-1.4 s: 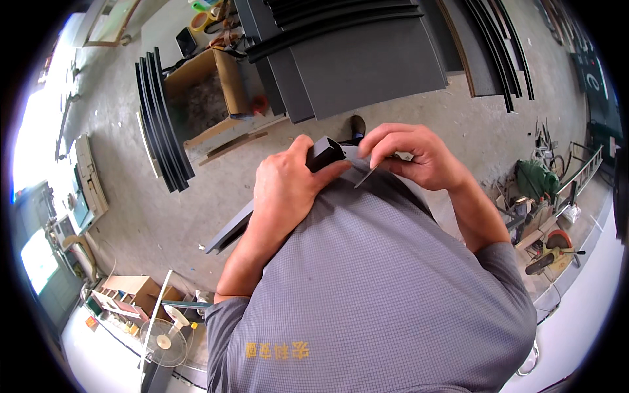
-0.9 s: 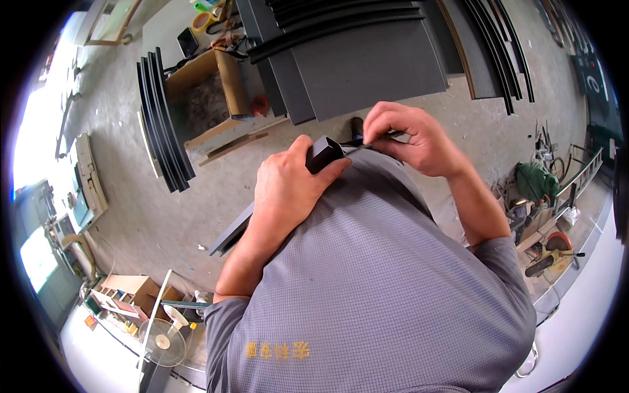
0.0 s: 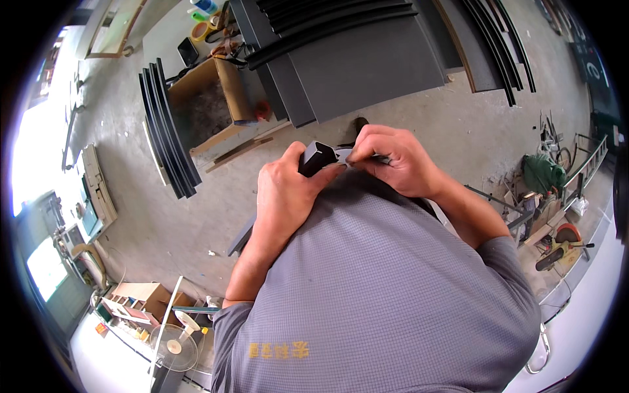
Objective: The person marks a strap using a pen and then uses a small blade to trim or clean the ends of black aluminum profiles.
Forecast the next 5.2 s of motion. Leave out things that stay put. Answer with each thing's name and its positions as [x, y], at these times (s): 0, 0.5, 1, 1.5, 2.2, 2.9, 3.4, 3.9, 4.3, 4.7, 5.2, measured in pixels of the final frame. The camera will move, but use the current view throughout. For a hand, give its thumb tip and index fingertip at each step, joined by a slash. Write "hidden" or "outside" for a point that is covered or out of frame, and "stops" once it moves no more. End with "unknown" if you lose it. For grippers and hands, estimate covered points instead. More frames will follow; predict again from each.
black aluminum profile: [313, 161] [312, 161] [311, 158] [308, 159] [312, 164] [317, 167] [318, 172] [316, 160] [317, 157] [316, 145] [315, 152]
small flat metal blade: [347, 157] [342, 152] [340, 129] [347, 137] [331, 126] [333, 139] [323, 157] [326, 138] [331, 123] [340, 121] [327, 137]
left hand: [340, 167]/[308, 167] [334, 166]/[304, 164] [340, 161]/[304, 161] [335, 171]/[313, 160] [332, 185]/[323, 174] [339, 189]/[323, 176] [338, 190]/[325, 174] [338, 163]/[313, 155] [341, 165]/[313, 157] [328, 148]/[317, 131] [334, 151]/[319, 135]
right hand: [354, 155]/[354, 153] [354, 159]/[352, 154] [348, 141]/[350, 142] [347, 141]/[348, 137] [341, 137]/[342, 130] [337, 140]/[340, 133] [337, 145]/[339, 140] [340, 137]/[343, 133] [342, 134]/[344, 128] [352, 123]/[352, 119] [342, 136]/[342, 130]

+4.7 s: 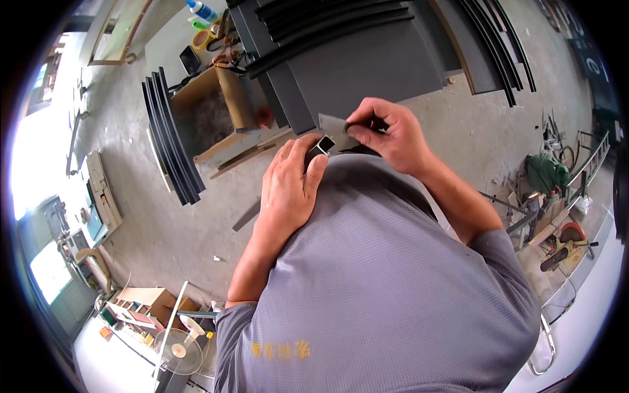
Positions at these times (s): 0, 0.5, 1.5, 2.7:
small flat metal blade: [338, 129] [325, 144] [336, 143] [349, 154]
left hand: [326, 155]/[315, 138] [332, 158]/[318, 142] [342, 168]/[324, 135] [334, 171]/[319, 136]
right hand: [350, 130]/[350, 126] [339, 143]/[340, 137] [347, 140]/[350, 133] [358, 154]/[359, 146]

